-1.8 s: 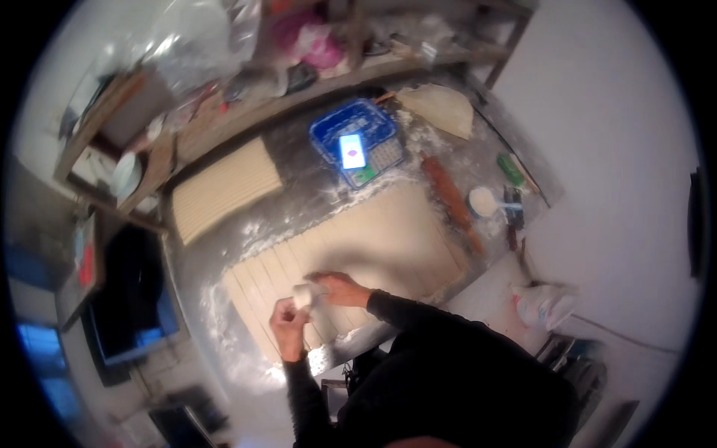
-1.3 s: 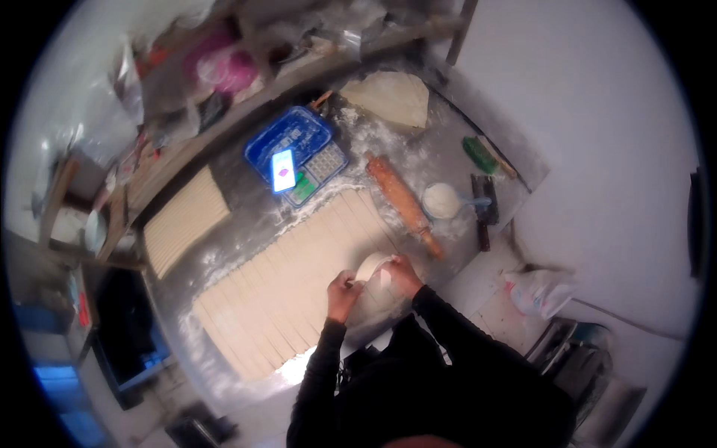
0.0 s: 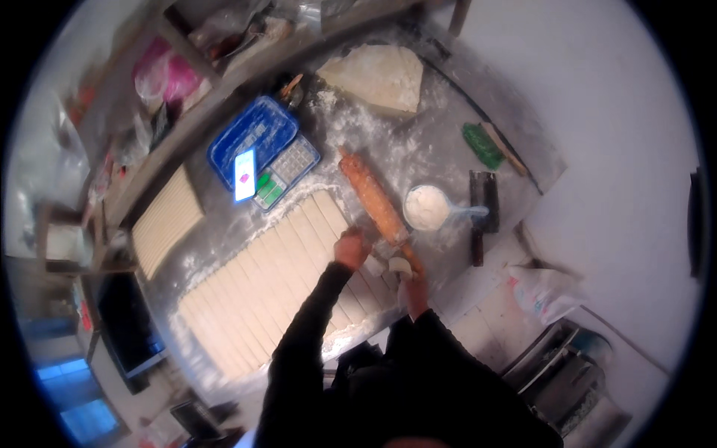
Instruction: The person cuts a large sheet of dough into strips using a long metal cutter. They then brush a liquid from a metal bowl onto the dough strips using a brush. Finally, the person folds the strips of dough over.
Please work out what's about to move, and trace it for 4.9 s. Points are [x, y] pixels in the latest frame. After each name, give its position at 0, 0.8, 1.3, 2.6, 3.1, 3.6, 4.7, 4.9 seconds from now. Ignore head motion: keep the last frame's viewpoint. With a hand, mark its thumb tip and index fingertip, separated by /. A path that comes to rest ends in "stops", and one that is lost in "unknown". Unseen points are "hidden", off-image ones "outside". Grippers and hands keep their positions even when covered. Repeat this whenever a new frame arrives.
narrow dough trimmings: [397, 267] [380, 260] [365, 248] [394, 122] stops
long dark metal cutter rod: [482, 116] [482, 116] [482, 116] [482, 116] [482, 116] [481, 113] [315, 283] [267, 313]
left hand: [371, 245]/[363, 232] [376, 263]/[374, 257] [350, 238]/[357, 226] [358, 224]/[363, 216] [342, 270]/[344, 268] [341, 292]/[341, 293] [291, 336]/[297, 334] [262, 364]/[265, 360]
right hand: [402, 275]/[402, 270] [376, 272]/[377, 268] [381, 246]/[377, 228] [377, 203]/[375, 196] [529, 178]/[531, 177] [524, 176]/[526, 176] [387, 359]/[382, 348] [352, 384]/[347, 374]

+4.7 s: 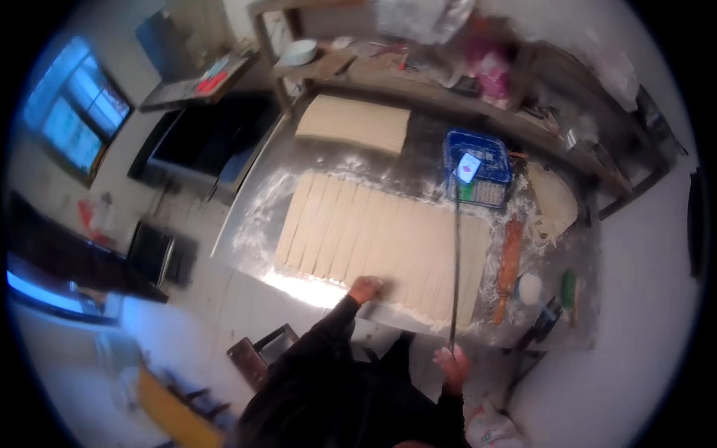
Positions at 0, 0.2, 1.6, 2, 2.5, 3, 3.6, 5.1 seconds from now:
long dark metal cutter rod: [457, 263] [399, 250] [281, 216] [278, 218] [280, 215] [282, 212] [292, 215] [308, 221]
left hand: [379, 283]/[381, 287] [325, 279]/[328, 279] [309, 201]/[314, 189] [316, 208]/[324, 192] [313, 208]/[323, 194] [325, 212]/[335, 195] [332, 212]/[341, 196] unknown
right hand: [443, 354]/[445, 345] [406, 352]/[407, 342] [284, 295]/[287, 293] [272, 294]/[270, 298] [268, 295]/[265, 300] [274, 300]/[272, 301] [280, 297]/[276, 301] [295, 307]/[291, 313]

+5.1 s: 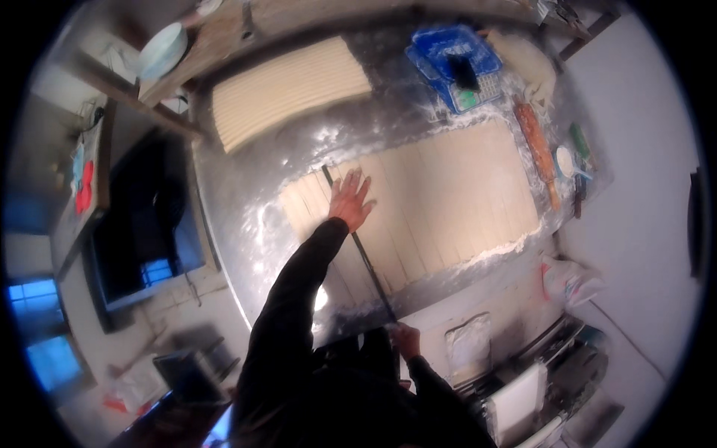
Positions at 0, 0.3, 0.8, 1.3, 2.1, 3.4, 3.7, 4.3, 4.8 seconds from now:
long dark metal cutter rod: [360, 248] [363, 249] [383, 241] [373, 242] [396, 236] [411, 223] [418, 224] [431, 224] [438, 223]
right hand: [392, 325]/[391, 332] [396, 327]/[394, 330] [413, 324]/[411, 330] [406, 323]/[403, 329] [424, 316]/[421, 324] [437, 305]/[432, 309] [444, 307]/[440, 310] [452, 304]/[449, 312] [462, 303]/[460, 308]

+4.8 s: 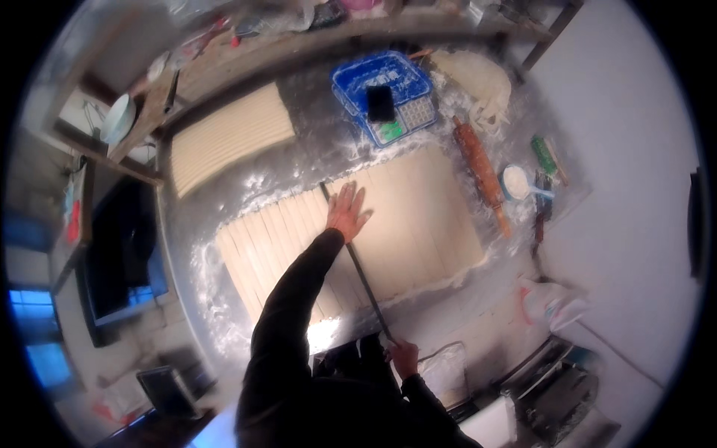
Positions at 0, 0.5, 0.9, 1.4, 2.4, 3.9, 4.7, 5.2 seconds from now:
long dark metal cutter rod: [356, 263] [371, 255] [366, 254] [387, 250] [403, 241] [419, 234] [432, 230] [431, 226]
left hand: [370, 215]/[364, 189] [382, 207]/[377, 185] [378, 210]/[373, 187] [395, 204]/[391, 180] [415, 198]/[413, 172] [432, 195]/[429, 174] [442, 192]/[440, 167] [444, 191]/[440, 169]
right hand: [387, 342]/[386, 347] [398, 334]/[398, 340] [392, 330]/[391, 336] [415, 328]/[411, 333] [429, 324]/[425, 326] [444, 313]/[443, 322] [454, 308]/[450, 312] [455, 303]/[453, 312]

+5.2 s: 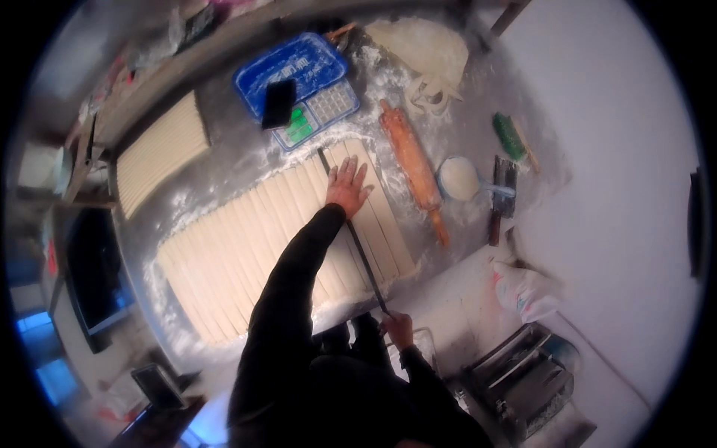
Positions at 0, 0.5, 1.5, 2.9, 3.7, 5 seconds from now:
long dark metal cutter rod: [353, 233] [352, 232] [369, 222] [385, 217] [405, 216] [454, 114]
left hand: [370, 190]/[365, 165] [369, 191]/[363, 165] [383, 184]/[380, 158] [395, 177]/[393, 157] [400, 189]/[391, 165] [374, 276]/[362, 264]
right hand: [382, 315]/[381, 323] [378, 312]/[376, 316] [394, 306]/[394, 314] [409, 299]/[407, 306] [426, 303]/[422, 306] [508, 156]/[509, 145]

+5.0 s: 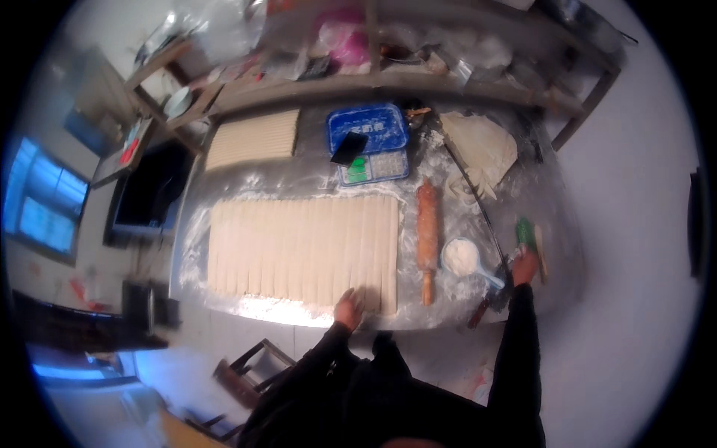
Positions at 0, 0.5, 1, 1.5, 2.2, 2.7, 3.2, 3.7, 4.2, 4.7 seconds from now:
long dark metal cutter rod: [479, 204] [494, 220] stops
metal bowl with handle: [416, 115] [416, 115] [416, 115] [416, 115] [416, 115] [419, 110] [421, 114] [446, 132] [394, 199] [324, 257]
wooden-handled pastry brush: [419, 112] [419, 112] [419, 112] [419, 112] [419, 112] [423, 108] [427, 111] [455, 139] [405, 198] [322, 268]
left hand: [362, 303]/[357, 291] [400, 267]/[402, 263] [327, 281]/[330, 280] [362, 262]/[363, 261] [402, 184]/[395, 179] [418, 136]/[411, 135] [423, 130]/[426, 133] [434, 165]/[437, 173] [390, 235]/[396, 246] [338, 283]/[344, 292]
right hand: [517, 254]/[521, 245] [412, 262]/[412, 256] [412, 298]/[412, 294] [440, 274]/[443, 265] [473, 168]/[479, 155] [473, 172]/[477, 158] [473, 169]/[476, 156] [484, 160]/[481, 157] [425, 214]/[422, 203] [345, 258]/[352, 248]

